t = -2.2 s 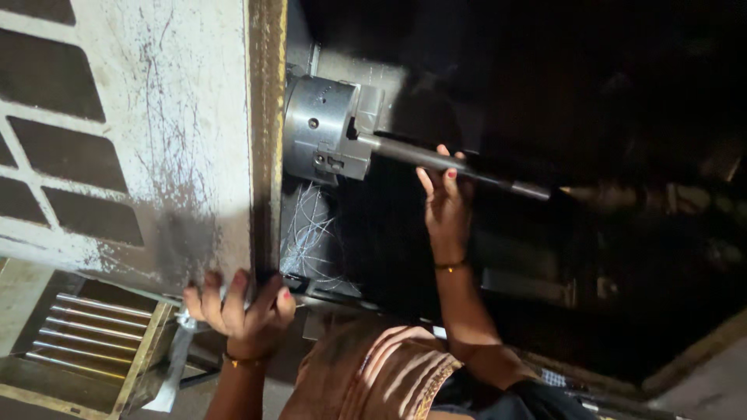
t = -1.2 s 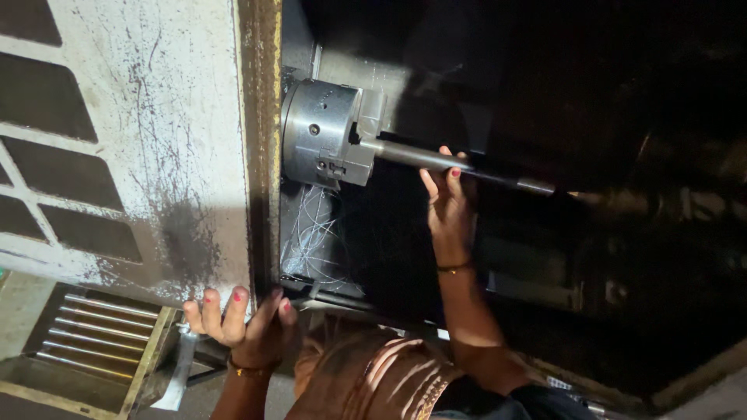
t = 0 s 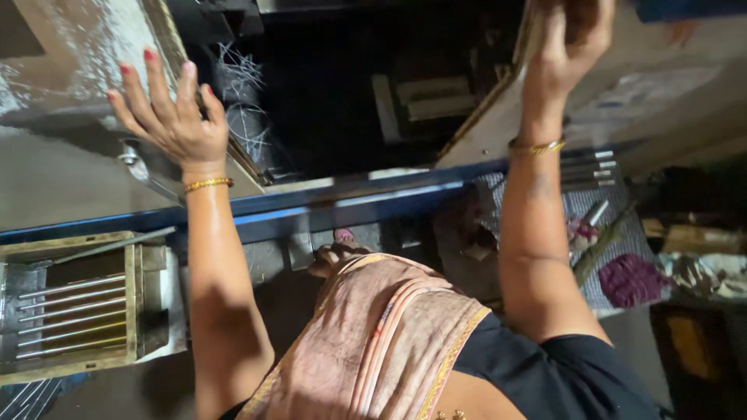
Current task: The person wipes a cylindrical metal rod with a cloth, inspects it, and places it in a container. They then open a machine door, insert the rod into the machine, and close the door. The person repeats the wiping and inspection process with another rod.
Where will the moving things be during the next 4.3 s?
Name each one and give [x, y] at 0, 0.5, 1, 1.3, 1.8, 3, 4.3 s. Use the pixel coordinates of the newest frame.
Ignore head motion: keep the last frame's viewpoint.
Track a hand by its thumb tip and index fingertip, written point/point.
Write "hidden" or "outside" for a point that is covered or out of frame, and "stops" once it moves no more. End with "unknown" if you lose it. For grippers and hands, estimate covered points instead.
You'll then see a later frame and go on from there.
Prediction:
sliding machine door with windows: [93, 117] [151, 148] [153, 129] [139, 123] [131, 115] [109, 111] [80, 101]

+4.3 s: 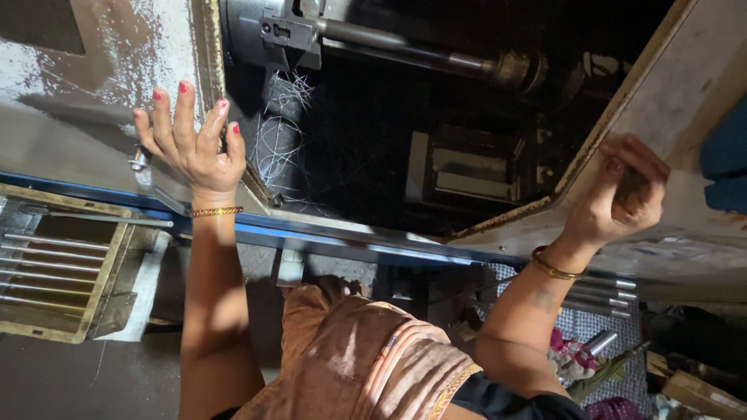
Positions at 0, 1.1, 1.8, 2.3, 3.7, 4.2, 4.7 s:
sliding machine door with windows: [105, 99] [113, 85] [166, 123] [163, 131] [294, 106] [319, 111] [307, 127]
left hand: [232, 120]/[224, 103] [231, 120]/[221, 105] [159, 166]/[112, 162] [168, 165]/[157, 160] [424, 242]/[403, 215] [482, 220]/[504, 214] [470, 255]/[498, 242]
right hand: [618, 155]/[621, 150] [613, 153]/[620, 151] outside outside [605, 198]/[618, 177] [600, 200]/[617, 174] [519, 240]/[549, 227]

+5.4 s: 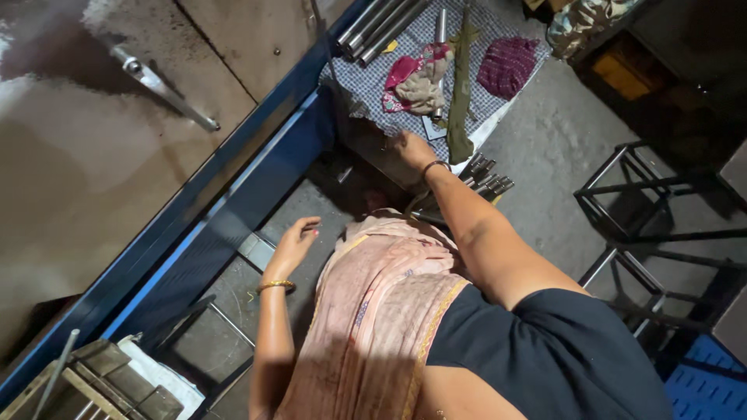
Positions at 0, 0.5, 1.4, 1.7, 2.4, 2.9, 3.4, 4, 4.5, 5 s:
beige and pink wiping cloth: [418, 84] [418, 84] [371, 86] [391, 76] [372, 94] [378, 102] [382, 84] [386, 66] [336, 41] [294, 39]
polished hollow steel rod: [440, 52] [440, 52] [440, 52] [440, 52] [445, 46] [452, 50] [437, 30] [360, 33] [351, 36] [357, 52]
left hand: [316, 231]/[316, 219] [357, 166]/[356, 156] [378, 53]/[401, 45] [396, 51]/[416, 44] [359, 53]/[394, 50] [378, 74]/[404, 70] [400, 66]/[413, 63] [382, 35]/[392, 30] [332, 10]/[339, 1] [286, 12]/[297, 4]
right hand: [388, 144]/[392, 135] [422, 105]/[411, 93] [393, 60]/[385, 34] [388, 76]/[386, 59] [428, 86]/[446, 73] [441, 73]/[444, 75] [450, 91]/[457, 81] [441, 100]/[440, 108] [439, 90]/[431, 75] [437, 96]/[440, 77]

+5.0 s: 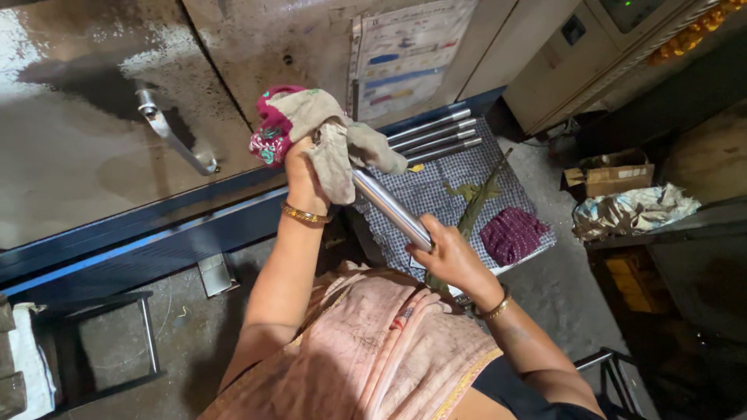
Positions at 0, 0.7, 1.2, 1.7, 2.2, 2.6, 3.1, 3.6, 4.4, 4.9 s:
beige and pink wiping cloth: [317, 138] [215, 112] [337, 155] [367, 210] [411, 224] [405, 226] [397, 224] [377, 237] [404, 232] [420, 264]
polished hollow steel rod: [360, 178] [387, 202] [369, 201] [387, 217] [362, 201] [347, 166] [370, 163] [338, 188] [310, 189] [322, 202]
left hand: [312, 122]/[324, 121] [221, 97]/[237, 102] [325, 145]/[334, 148] [396, 210]/[396, 209] [425, 223]/[418, 214] [420, 228]/[415, 210] [363, 241]/[367, 225] [338, 168]/[341, 175] [281, 168]/[285, 182] [300, 199]/[299, 208]
right hand: [409, 254]/[419, 238] [426, 270]/[426, 250] [420, 262]/[411, 235] [513, 219]/[459, 182] [515, 230]/[457, 175] [432, 241]/[423, 183] [408, 241]/[418, 201] [378, 265]/[382, 210] [405, 229]/[411, 201] [411, 269]/[394, 248]

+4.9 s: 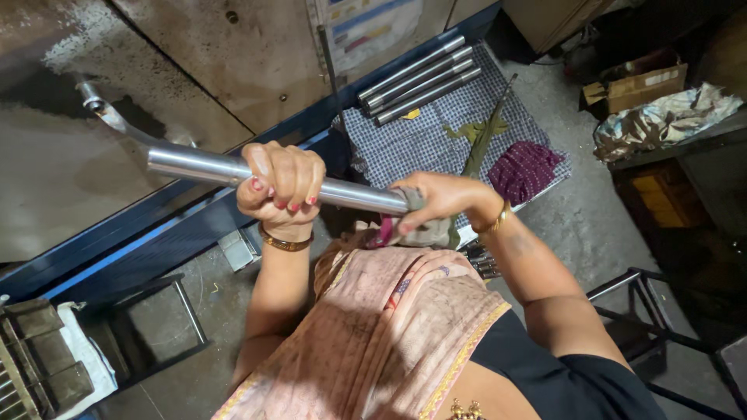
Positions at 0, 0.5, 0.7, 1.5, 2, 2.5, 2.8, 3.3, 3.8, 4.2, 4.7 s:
beige and pink wiping cloth: [414, 224] [397, 129] [379, 149] [376, 180] [398, 219] [403, 184] [358, 122] [375, 181] [385, 207] [420, 106] [424, 102]
polished hollow steel rod: [284, 182] [282, 154] [296, 158] [278, 161] [294, 176] [290, 176] [309, 155] [292, 155] [279, 161] [401, 151] [442, 135]
left hand: [259, 182]/[264, 190] [280, 128]/[282, 148] [298, 132]/[297, 153] [262, 138]/[266, 150] [282, 179]/[281, 188] [294, 165]/[289, 170] [330, 146]/[325, 150] [292, 130]/[289, 150] [251, 143]/[256, 154] [365, 202]/[368, 150] [283, 135]/[334, 111]
right hand: [404, 231]/[386, 210] [378, 204]/[361, 159] [369, 181]/[363, 152] [375, 197]/[375, 171] [403, 233]/[374, 208] [408, 177]/[389, 165] [354, 195]/[356, 141] [376, 192]/[371, 162] [391, 218]/[379, 191] [468, 107]/[435, 102] [467, 114]/[453, 116]

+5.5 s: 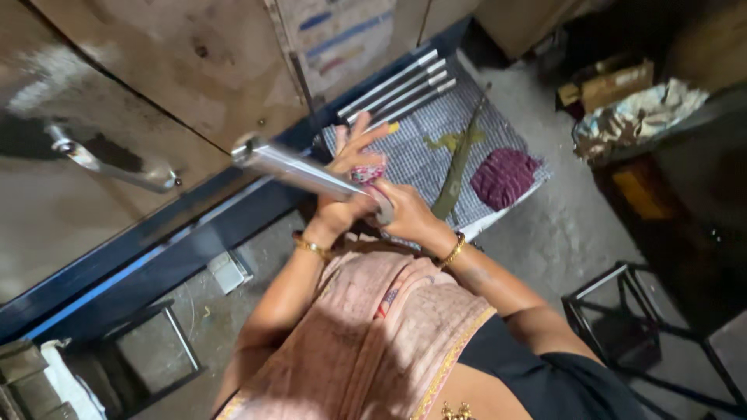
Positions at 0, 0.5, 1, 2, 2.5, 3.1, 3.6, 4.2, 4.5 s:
beige and pink wiping cloth: [373, 192] [400, 191] [393, 172] stops
polished hollow steel rod: [313, 177] [225, 181] [246, 186] [248, 219] [157, 333] outside outside outside outside
cleaning stick wrapped in green cloth: [458, 169] [458, 169] [456, 165] [482, 185] [433, 188] [316, 334] [288, 389] outside outside
left hand: [359, 192]/[369, 168] [246, 163]/[258, 172] [247, 164]/[261, 184] [249, 195]/[256, 217] [132, 310]/[151, 328] outside outside outside outside
right hand: [370, 215]/[366, 182] [402, 183]/[403, 170] [439, 160]/[454, 155] [484, 174]/[473, 172] [437, 232]/[439, 226] [380, 296]/[347, 309] [342, 330]/[301, 356] [306, 410]/[272, 378] [367, 417]/[338, 377]

